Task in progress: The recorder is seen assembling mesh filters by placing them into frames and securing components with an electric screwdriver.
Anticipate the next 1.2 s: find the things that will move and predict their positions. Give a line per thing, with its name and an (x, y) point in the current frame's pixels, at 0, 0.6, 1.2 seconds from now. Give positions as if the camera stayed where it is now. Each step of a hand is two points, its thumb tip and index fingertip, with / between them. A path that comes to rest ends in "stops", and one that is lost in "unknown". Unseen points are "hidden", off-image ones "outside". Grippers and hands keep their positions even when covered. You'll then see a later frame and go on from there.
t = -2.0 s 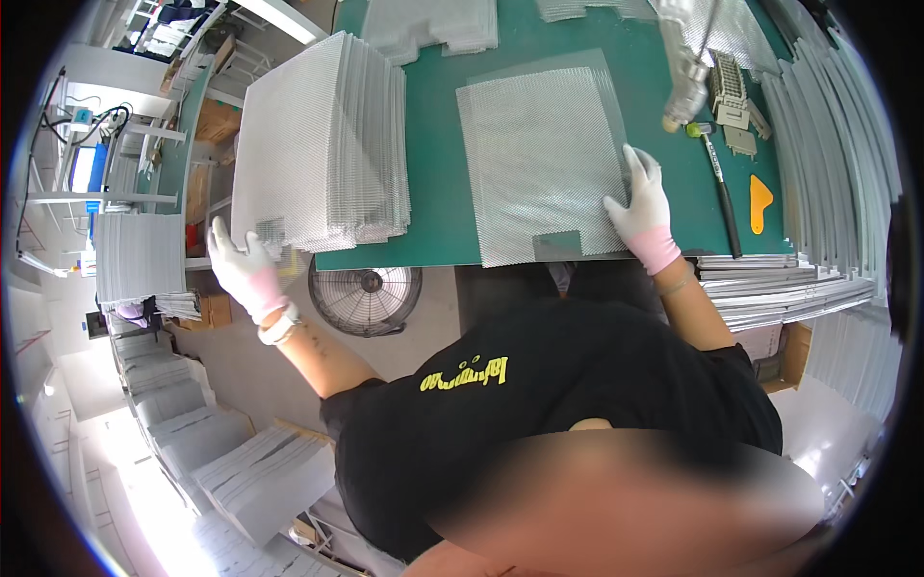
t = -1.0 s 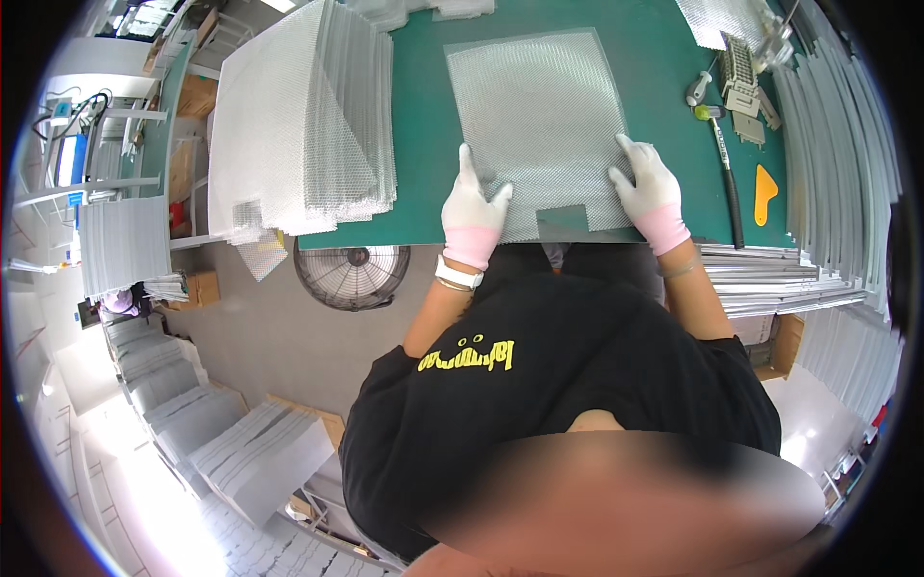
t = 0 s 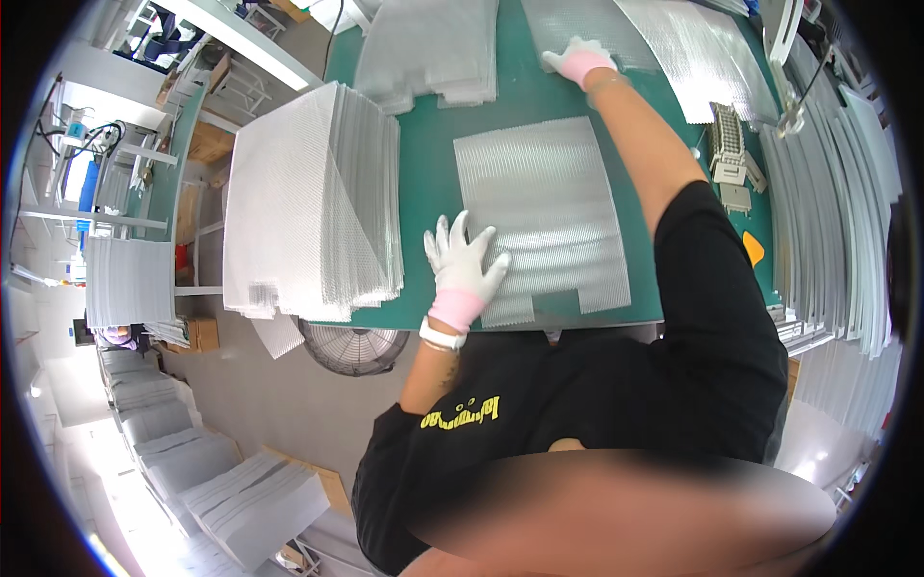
notched mesh sheet: (585, 26) (566, 18) (613, 7)
left hand: (503, 260)/(486, 222) (502, 284)/(468, 235) (557, 22)/(560, 24)
right hand: (551, 58)/(572, 48) (561, 35)/(590, 22) (581, 37)/(617, 29)

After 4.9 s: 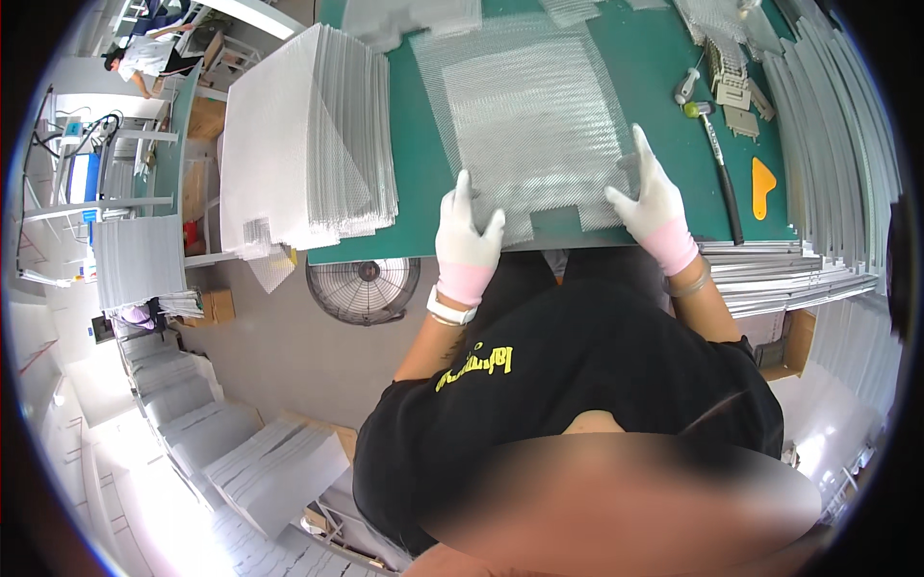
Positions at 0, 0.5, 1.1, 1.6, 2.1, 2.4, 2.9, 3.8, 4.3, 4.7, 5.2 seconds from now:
notched mesh sheet: (523, 123) (531, 141) (514, 140) (514, 140) hidden hidden hidden hidden hidden hidden hidden
notched mesh sheet: (271, 268) (271, 268) (271, 268) (281, 181) (517, 129) (527, 141) (531, 137) (524, 140) stops
coarse shiny mesh sheet: (719, 20) (719, 20) (719, 20) (719, 20) (719, 20) (719, 20) (719, 20) outside outside (591, 47) (594, 88)
left hand: (499, 216)/(460, 174) (504, 214)/(470, 175) (504, 209)/(490, 174) (369, 257)/(378, 210) (495, 202)/(436, 161) (500, 201)/(453, 162) (498, 203)/(454, 163) (528, 194)/(523, 150) (588, 200)/(596, 184) (601, 225)/(606, 207) (669, 277)/(709, 222)
right hand: (613, 188)/(640, 124) (605, 196)/(619, 147) (538, 158)/(531, 110) (405, 96)/(375, 37) (619, 182)/(619, 144) (608, 183)/(611, 148) (607, 185)/(611, 150) (719, 29)/(725, 24) (738, 47)/(742, 16) (736, 150)/(751, 112) (717, 204)/(732, 166)

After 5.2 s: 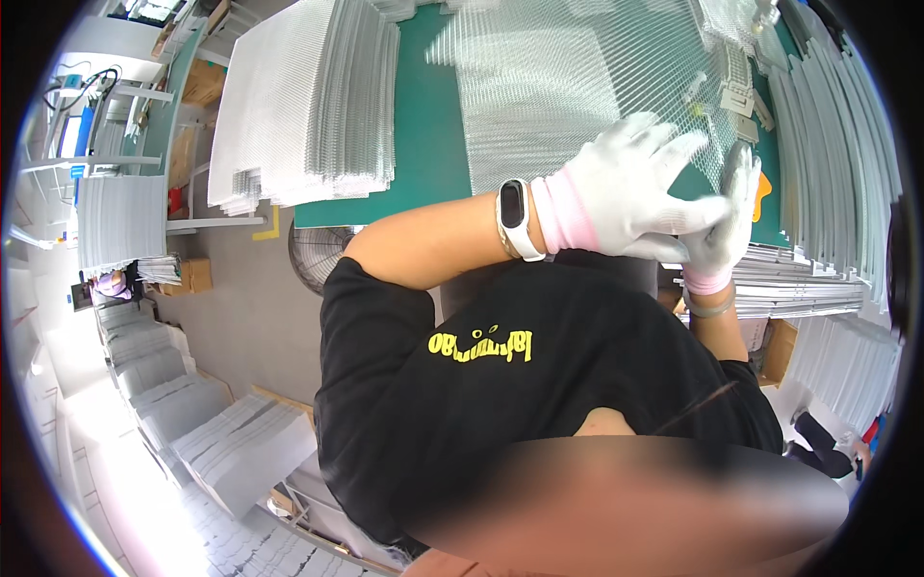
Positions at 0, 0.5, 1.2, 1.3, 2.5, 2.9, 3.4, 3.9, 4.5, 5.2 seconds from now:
notched mesh sheet stack: (537, 113) (537, 113) (537, 113) (537, 113) (537, 113) (537, 113) (537, 113) (539, 115) (542, 116) (545, 148)
coarse shiny mesh sheet: (614, 65) (697, 62) (712, 70) (713, 68) (672, 91) (633, 97) (537, 107) (539, 117) (542, 117) (545, 148)
gray plastic latch: (742, 125) (742, 125) (742, 125) (742, 125) (742, 125) (742, 125) (742, 125) (742, 125) (676, 171) (568, 242)
left hand: (673, 257)/(716, 204) (718, 144)/(715, 124) (706, 163)/(725, 117) (707, 160)/(724, 116) (646, 227)/(696, 211) (576, 226)/(609, 192) (508, 175)/(481, 133) (504, 181)/(482, 143) (498, 184)/(493, 139) (563, 295)/(567, 231)
right hand: (721, 193)/(739, 155) (639, 231)/(630, 210) (613, 214)/(602, 195) (619, 215)/(609, 198) (774, 172)/(800, 152) (744, 141)/(775, 87) (624, 158)/(645, 104) (613, 168)/(620, 134) (707, 115)/(711, 103) (600, 246)/(595, 203)

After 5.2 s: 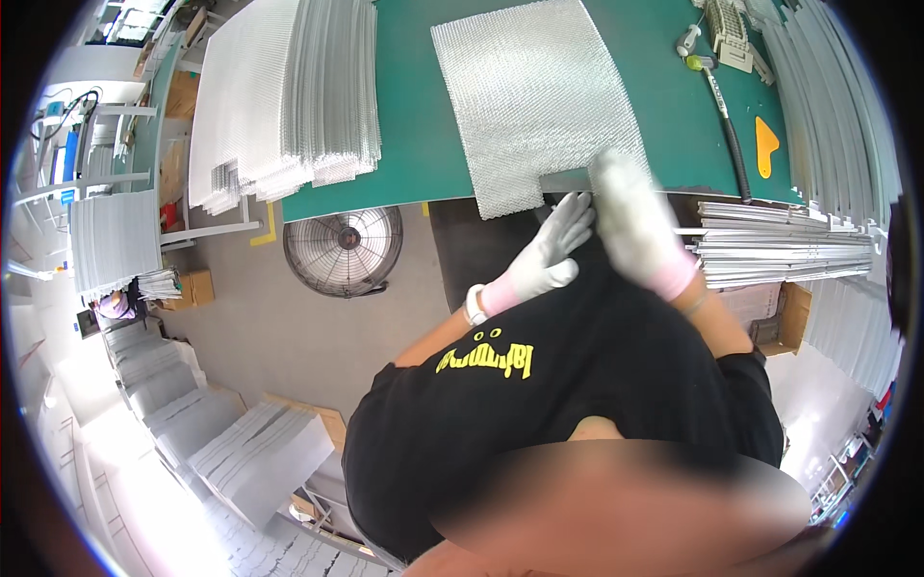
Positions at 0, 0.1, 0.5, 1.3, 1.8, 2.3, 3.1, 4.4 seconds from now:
notched mesh sheet stack: (539, 101) (539, 101) (539, 101) (539, 101) (542, 113) (549, 104) (568, 126) (592, 128)
coarse shiny mesh sheet: (539, 101) (539, 101) (539, 101) (539, 101) (542, 113) (549, 104) (568, 126) (592, 128)
gray plastic latch: (577, 207) (558, 221) (575, 220) (569, 214) (565, 216) (575, 214) (628, 207) (629, 213)
left hand: (575, 266)/(573, 197) (570, 247)/(568, 203) (532, 205)/(541, 206) (531, 206)/(545, 204) (549, 212)/(562, 216) (568, 189)/(569, 165) (604, 188)/(612, 146) (580, 197)/(611, 160)
right hand: (610, 212)/(601, 165) (570, 263)/(570, 203) (588, 223)/(574, 222) (580, 215)/(573, 220) (607, 193)/(597, 208) (578, 217)/(557, 225) (625, 194)/(610, 198) (612, 196)/(591, 198)

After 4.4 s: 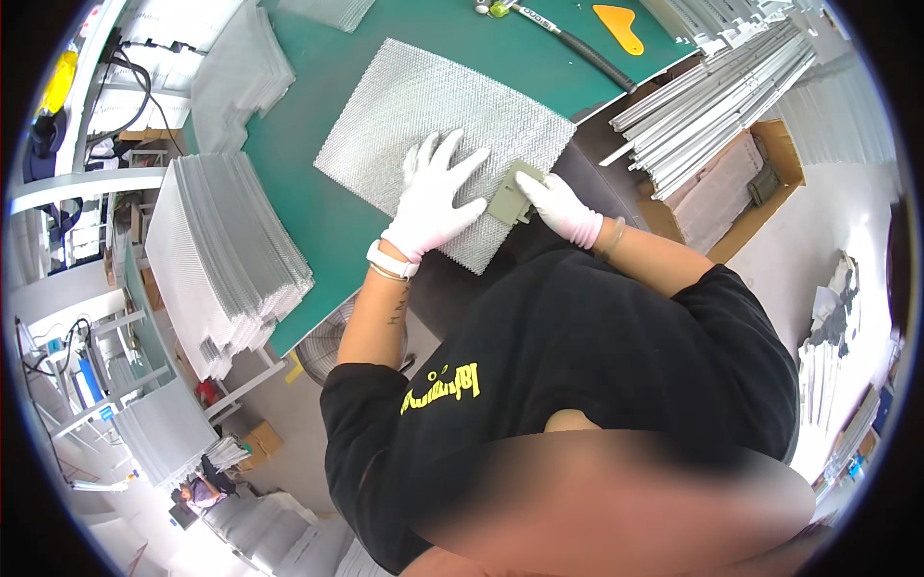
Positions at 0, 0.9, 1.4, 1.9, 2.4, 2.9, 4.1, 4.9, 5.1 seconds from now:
notched mesh sheet stack: (445, 141) (393, 107) (393, 107) (393, 107) (393, 107) (369, 109) (361, 132) (372, 109) (372, 105)
coarse shiny mesh sheet: (445, 141) (393, 107) (393, 107) (393, 107) (393, 107) (369, 109) (361, 132) (372, 109) (372, 105)
gray plastic latch: (514, 193) (427, 162) (427, 162) (427, 162) (427, 162) (398, 171) (409, 166) (427, 154) (426, 156)
aluminum frame strip: hidden (674, 112) (466, 206) (536, 302) (578, 233) (562, 205) (582, 183) (596, 163) (597, 173)
left hand: (482, 202)/(486, 152) (524, 243)/(538, 225) (275, 332)/(282, 309) (349, 283)/(415, 261) (455, 254)/(443, 231) (446, 117)/(469, 104) (438, 91)/(452, 81) (381, 200)/(356, 187) (367, 205)/(349, 188)
right hand: (514, 180)/(502, 193) (602, 170)/(599, 168) (680, 113)/(651, 107) outside (451, 80)/(445, 101) (521, 147)/(504, 108) (521, 135)/(499, 101) (454, 80)/(451, 81) (458, 77)/(448, 73)

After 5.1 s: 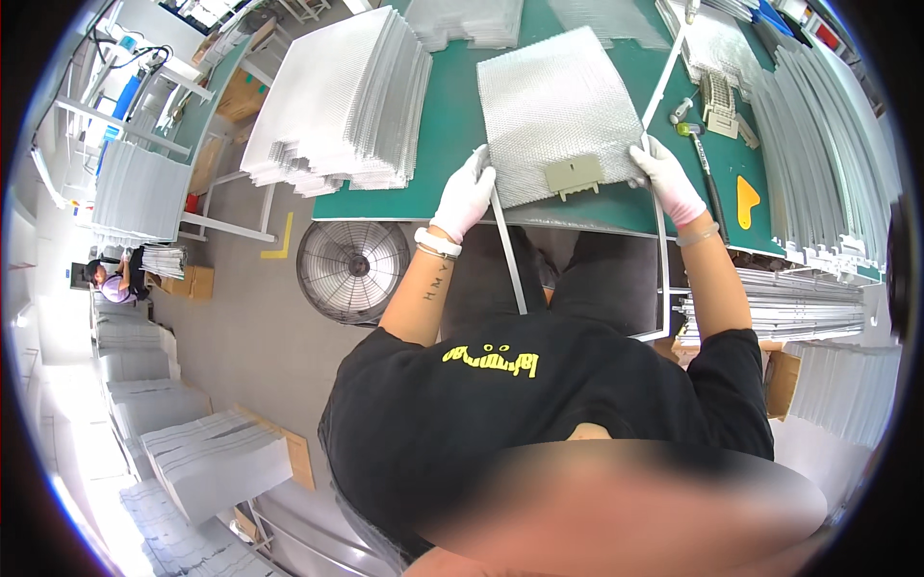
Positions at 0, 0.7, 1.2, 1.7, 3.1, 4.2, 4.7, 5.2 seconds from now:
notched mesh sheet stack: (560, 113) (587, 84) (509, 73) outside (589, 53) (595, 110) (623, 222) (586, 296)
coarse shiny mesh sheet: (560, 113) (587, 84) (509, 73) outside (589, 53) (595, 110) hidden hidden
gray plastic latch: (573, 175) (601, 169) (522, 197) (544, 91) (588, 145) (586, 146) (600, 123) hidden
aluminum frame strip: (663, 281) (661, 282) (619, 275) (544, 235) (579, 185) (581, 181) (585, 164) (596, 193)
left hand: (491, 172)/(486, 150) (518, 179)/(490, 134) (403, 206)/(402, 190) (390, 104)/(374, 69) (488, 96)/(484, 81) (458, 113)/(454, 85) (444, 311)/(543, 263) (574, 262)/(602, 224)
right hand: (629, 146)/(620, 138) (669, 161)/(659, 153) (617, 184)/(615, 153) (672, 95)/(668, 56) (696, 105)/(696, 91) (718, 112)/(710, 92) (728, 284)/(734, 273) (701, 372)/(725, 348)

